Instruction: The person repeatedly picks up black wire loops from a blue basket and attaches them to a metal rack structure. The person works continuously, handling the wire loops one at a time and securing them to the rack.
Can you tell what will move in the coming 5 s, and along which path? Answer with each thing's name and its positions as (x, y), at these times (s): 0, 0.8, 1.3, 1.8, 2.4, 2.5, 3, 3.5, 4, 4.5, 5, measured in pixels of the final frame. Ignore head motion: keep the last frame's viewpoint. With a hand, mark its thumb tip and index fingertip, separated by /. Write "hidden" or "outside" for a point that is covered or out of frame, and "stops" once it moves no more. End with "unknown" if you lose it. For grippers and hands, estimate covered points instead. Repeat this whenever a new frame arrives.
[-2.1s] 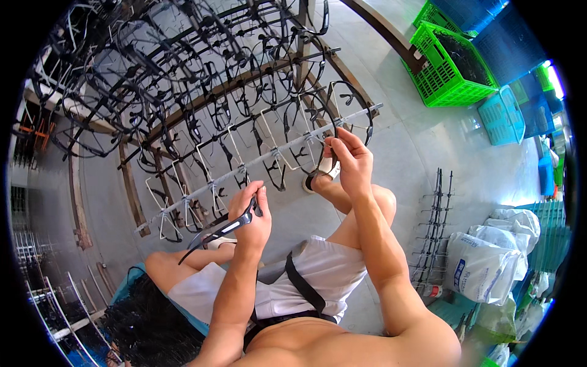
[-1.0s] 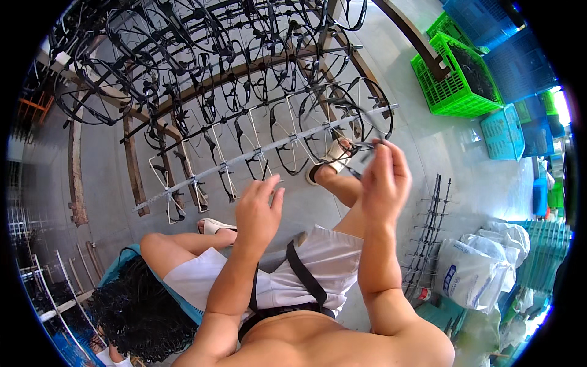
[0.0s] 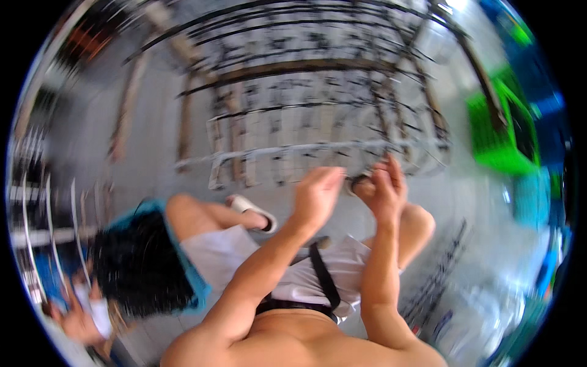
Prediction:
black plastic glasses frame: hidden (150, 201) (161, 218) (382, 163) (358, 132) (358, 128) (355, 136) (355, 142) stops
bunch of black glasses frames: hidden hidden hidden hidden hidden hidden (147, 227) (145, 233) (195, 219) (226, 226) (201, 211)
left hand: (341, 177)/(340, 171) (174, 208)/(165, 208) (171, 229)/(177, 231) (171, 213)/(187, 217) (161, 215)/(170, 218) (158, 219)/(165, 220) (135, 225)/(142, 212) (117, 231)/(128, 205) (172, 220)/(198, 192) (221, 225)/(241, 216) (236, 190)/(229, 175)
right hand: (381, 174)/(389, 157) (331, 203)/(334, 193) (179, 229)/(177, 221) (401, 216)/(378, 209) (361, 139)/(349, 144) (359, 133)/(346, 138) (362, 144)/(349, 147) (340, 182)/(352, 162) (342, 174)/(359, 164) (268, 239)/(273, 230) (321, 154)/(322, 153)

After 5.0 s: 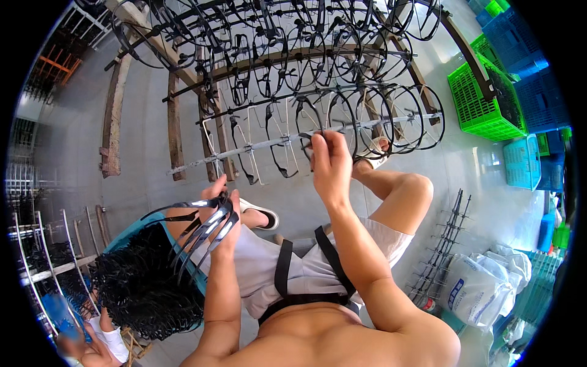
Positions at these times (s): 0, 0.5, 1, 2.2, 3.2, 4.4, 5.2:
bunch of black glasses frames: (204, 223) (204, 220) (196, 212) (198, 229) (202, 215) (194, 211) (214, 230)
black plastic glasses frame: (314, 128) (303, 121) (306, 127) stops
black plastic glasses frame: hidden hidden hidden (333, 136) (272, 132) (266, 135) (251, 144)
left hand: (235, 193)/(225, 179) (230, 192)/(228, 188) (226, 180)/(225, 176) (203, 221)/(204, 209) (232, 192)/(229, 188) (224, 186)/(223, 180) (227, 189)/(221, 179)
right hand: (317, 138)/(316, 137) (306, 120)/(302, 123) (307, 158)/(309, 139) (329, 176)/(325, 171) (273, 134)/(268, 130) (265, 169)/(273, 153) (240, 148)/(242, 138)

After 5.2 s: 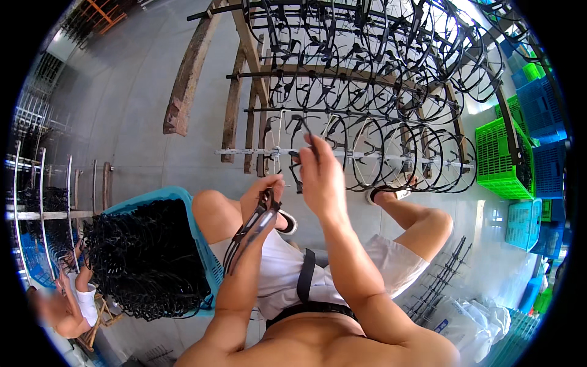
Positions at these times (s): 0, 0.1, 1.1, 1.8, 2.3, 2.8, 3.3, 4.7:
silver metal rod with wire hooks: (353, 155) (353, 155) (353, 155) (353, 155) (341, 155) (351, 136) hidden hidden
bunch of black glasses frames: (255, 223) (256, 222) (255, 218) (269, 233) (250, 199) (240, 175) hidden hidden
left hand: (280, 185)/(275, 174) (281, 184)/(278, 177) (281, 178)/(281, 172) (286, 192)/(284, 185) (239, 170)/(233, 157) (230, 154)/(231, 151) unknown
right hand: (317, 150)/(316, 141) (301, 147)/(303, 139) (290, 182)/(298, 161) (332, 114)/(334, 120) (444, 160)/(438, 143) (448, 166)/(453, 159) (554, 189)/(557, 177) unknown

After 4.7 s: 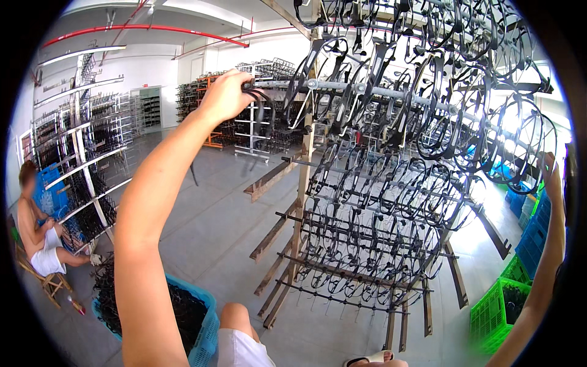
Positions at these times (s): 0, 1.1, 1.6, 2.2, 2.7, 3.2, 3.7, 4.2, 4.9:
silver metal rod with wire hooks: (427, 103) (416, 93) hidden hidden hidden hidden hidden hidden hidden
black metal rod with wire hooks: (347, 303) (347, 303) (347, 303) (347, 303) (341, 300) (338, 332) (335, 322) (349, 324) (342, 326)
bunch of black glasses frames: (257, 106) (234, 170) (260, 326) (272, 326) (281, 310) (275, 343) (256, 328) (258, 335) (282, 352)
left hand: (257, 93)/(251, 81) (224, 127)/(220, 127) (287, 309)/(290, 309) (285, 301)/(285, 305) (288, 293)/(289, 296) (281, 318)/(282, 321) (269, 308)/(274, 313) (264, 313)/(267, 316) (307, 364)/(317, 358)

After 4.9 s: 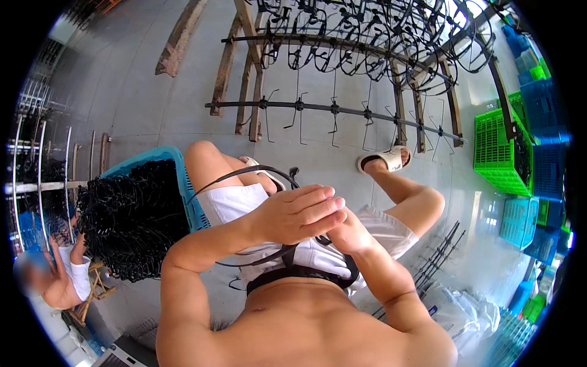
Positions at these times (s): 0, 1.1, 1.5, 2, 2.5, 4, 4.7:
bunch of black glasses frames: (280, 211) (328, 218) (364, 207) (350, 157) (351, 159) (402, 159) (412, 125)
black plastic glasses frame: hidden (472, 196) (447, 128) (431, 134) (435, 129) (441, 131) (441, 131)
left hand: (322, 220)/(336, 213) (309, 233)/(320, 218) (364, 265)/(388, 214) (389, 156)/(392, 148) (388, 154)/(393, 144) (421, 194)/(407, 149) (391, 156)/(391, 149)
right hand: (313, 218)/(301, 209) (480, 209)/(469, 207) (461, 118)/(453, 114) (439, 125)/(434, 120) (442, 126)/(439, 123) (421, 193)/(397, 187) (414, 106)/(407, 109)

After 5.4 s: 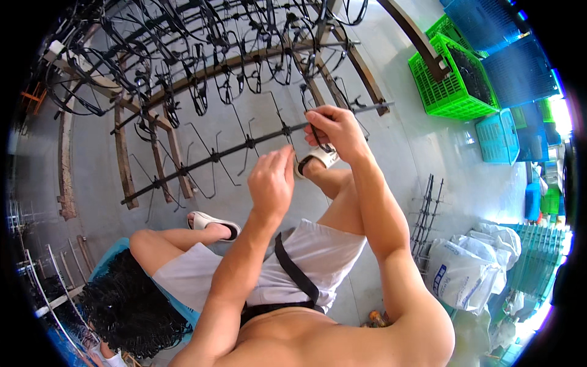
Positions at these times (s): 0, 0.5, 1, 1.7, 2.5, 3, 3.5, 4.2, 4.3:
black plastic glasses frame: hidden hidden hidden (168, 326) (171, 320) (328, 73) (280, 102) (304, 93) (310, 90)
black plastic glasses frame: hidden hidden hidden hidden hidden hidden (145, 327) (140, 321) (135, 317)
left hand: (291, 156)/(290, 149) (291, 157)/(289, 151) (294, 189)/(290, 174) (176, 321)/(169, 321) (172, 315)/(150, 312) (161, 319)/(154, 325) (135, 328)/(132, 314) (141, 314)/(129, 297) (152, 313)/(133, 299)
right hand: (311, 114)/(307, 118) (312, 114)/(309, 122) (316, 101)/(313, 100) (184, 305)/(177, 295) (177, 324)/(180, 321) (378, 109)/(352, 99) (290, 93)/(278, 95) (334, 88)/(313, 89) (336, 88)/(315, 88)

